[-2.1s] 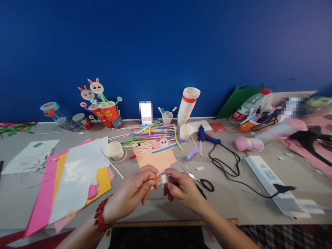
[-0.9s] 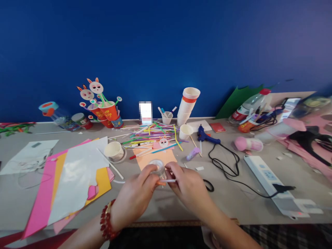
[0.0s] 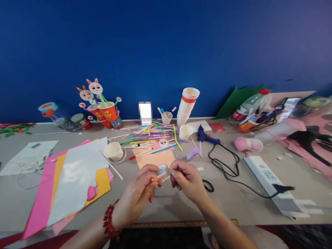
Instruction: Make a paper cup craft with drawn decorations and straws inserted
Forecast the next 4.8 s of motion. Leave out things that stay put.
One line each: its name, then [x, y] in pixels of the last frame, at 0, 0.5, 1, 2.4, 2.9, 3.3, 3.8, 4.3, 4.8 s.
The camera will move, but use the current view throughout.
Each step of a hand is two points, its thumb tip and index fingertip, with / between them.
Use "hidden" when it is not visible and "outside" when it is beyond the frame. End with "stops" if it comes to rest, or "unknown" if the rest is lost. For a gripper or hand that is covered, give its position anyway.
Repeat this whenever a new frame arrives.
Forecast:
clear tape roll: [162, 172] [158, 169] [161, 170] [159, 171] [162, 171] [165, 178] [164, 174] [164, 176] [165, 179]
bunch of orange and white straws: [155, 181] [157, 184] [158, 187] [162, 192] [159, 186] [155, 181] [156, 181] [156, 181] [146, 189]
right hand: [172, 172]/[171, 177] [170, 176]/[170, 177] [173, 175]/[173, 181] [173, 177]/[173, 180] [173, 179]/[177, 184] [176, 182]/[179, 184] [168, 179]/[175, 184] [171, 174]/[176, 185] [180, 168]/[184, 179]

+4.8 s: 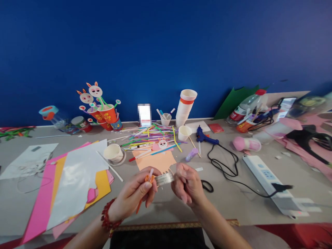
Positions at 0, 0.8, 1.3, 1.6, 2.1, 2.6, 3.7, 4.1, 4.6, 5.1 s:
clear tape roll: [164, 179] [151, 176] [139, 166] [136, 163] [140, 161] [146, 164] [151, 166] [151, 165] stops
bunch of orange and white straws: [145, 190] [141, 198] [139, 197] [136, 193] [137, 191] [141, 191] [145, 192] [145, 189] stops
left hand: [150, 182]/[157, 191] [131, 176]/[135, 188] [127, 171]/[125, 176] [124, 168]/[121, 173] [129, 165]/[127, 168] [135, 165]/[133, 169] [140, 166]/[139, 169] stops
right hand: [178, 168]/[183, 179] [183, 166]/[187, 181] [181, 174]/[184, 186] [179, 180]/[184, 189] [176, 182]/[173, 185] [163, 176]/[165, 179] [166, 163]/[166, 179] [167, 165]/[165, 162] [168, 160]/[166, 167] [164, 175]/[164, 160]

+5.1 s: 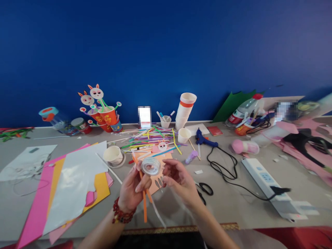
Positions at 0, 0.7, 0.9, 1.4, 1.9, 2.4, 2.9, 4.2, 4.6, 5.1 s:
clear tape roll: [150, 166] [148, 162] [148, 164] [145, 174] [140, 174] [141, 175] [143, 179] [142, 158] stops
bunch of orange and white straws: [145, 190] [144, 186] [144, 187] [138, 185] [138, 186] [134, 182] [135, 183] [140, 185] stops
black-handled scissors: [198, 187] [198, 187] [198, 187] [197, 186] [203, 190] [173, 200] [172, 188] [194, 193] stops
left hand: [140, 166]/[139, 171] [138, 162]/[137, 166] [137, 163]/[136, 167] [129, 169]/[131, 179] [129, 170]/[129, 177] [128, 180]/[128, 185] [129, 181]/[131, 186] [136, 162]/[132, 164] [140, 163]/[137, 164] [138, 164]/[136, 164]
right hand: [164, 178]/[164, 162] [163, 176]/[165, 183] [168, 180]/[167, 181] [200, 190]/[203, 186] [205, 193]/[206, 195] [182, 220]/[168, 214] [168, 207]/[161, 202] [202, 205]/[201, 196] [186, 184]/[181, 180] [194, 179]/[191, 177]

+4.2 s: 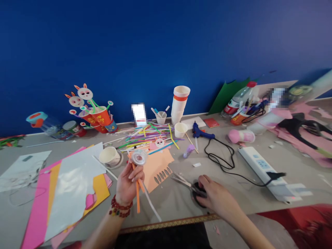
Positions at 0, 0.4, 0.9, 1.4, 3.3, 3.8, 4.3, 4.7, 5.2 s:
clear tape roll: [139, 157] [144, 158] [141, 159] [144, 159] [145, 159] [146, 159] [144, 159] stops
bunch of orange and white straws: [139, 183] [140, 182] [140, 182] [142, 182] [141, 186] [141, 185] [141, 185] [140, 186] [139, 190]
left hand: [132, 161]/[129, 163] [137, 161]/[135, 163] [136, 162]/[134, 163] [138, 163]/[136, 163] [138, 162]/[136, 163] [138, 162]/[136, 162] [137, 162]/[135, 163] [136, 163]/[134, 163] [135, 164]/[132, 165]
right hand: [202, 196]/[200, 189] [185, 178]/[180, 174] [192, 173]/[190, 170] [249, 200]/[247, 196] [255, 211]/[256, 209] [254, 206]/[265, 209] [257, 210]/[256, 208] [270, 203]/[272, 201] [157, 173]/[153, 164]

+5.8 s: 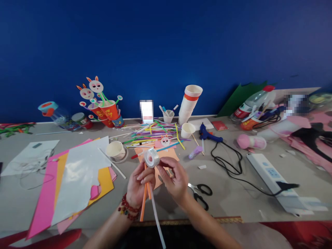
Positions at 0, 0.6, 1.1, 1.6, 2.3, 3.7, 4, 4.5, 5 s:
clear tape roll: [151, 158] [152, 159] [151, 160] [152, 161] [151, 157] [158, 158] [161, 163] [163, 163] [164, 168]
bunch of orange and white straws: [147, 189] [150, 191] [153, 193] [154, 193] [152, 185] [151, 188] [142, 175] [153, 166] [156, 168]
left hand: [145, 160]/[142, 163] [146, 163]/[144, 165] [146, 164]/[146, 166] [146, 165]/[147, 166] [143, 162]/[143, 165] [146, 163]/[146, 165] [145, 160]/[149, 162] [157, 167]/[163, 167] [159, 170]/[163, 175]
right hand: [161, 167]/[159, 163] [161, 168]/[159, 165] [160, 170]/[157, 168] [161, 171]/[159, 169] [165, 162]/[161, 160] [167, 164]/[167, 167] [170, 160]/[172, 164] [171, 164]/[172, 167] [173, 175]/[174, 180]

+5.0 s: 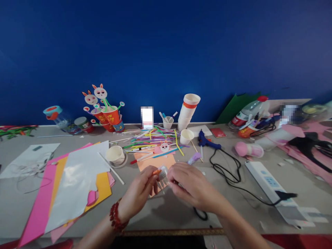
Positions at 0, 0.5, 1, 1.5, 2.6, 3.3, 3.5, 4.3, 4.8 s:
clear tape roll: [162, 174] [169, 187] [166, 183] [165, 180] [167, 171] [168, 170] [166, 166] [167, 175] [170, 166]
bunch of orange and white straws: [155, 174] [147, 192] [158, 165] [160, 156] [161, 155] [159, 153] [158, 152] [161, 149] [161, 151]
left hand: [157, 175]/[161, 181] [160, 181]/[165, 187] [159, 168]/[157, 178] [164, 164]/[160, 173] [168, 164]/[162, 171] [167, 162]/[159, 171] [167, 158]/[160, 169] [165, 153]/[159, 163] [169, 161]/[162, 170]
right hand: [171, 180]/[172, 186] [173, 180]/[175, 185] [173, 176]/[175, 180] [173, 167]/[174, 171] [171, 160]/[176, 162] [170, 158]/[174, 159] [169, 156]/[174, 158] [174, 157]/[179, 160] [173, 158]/[180, 159]

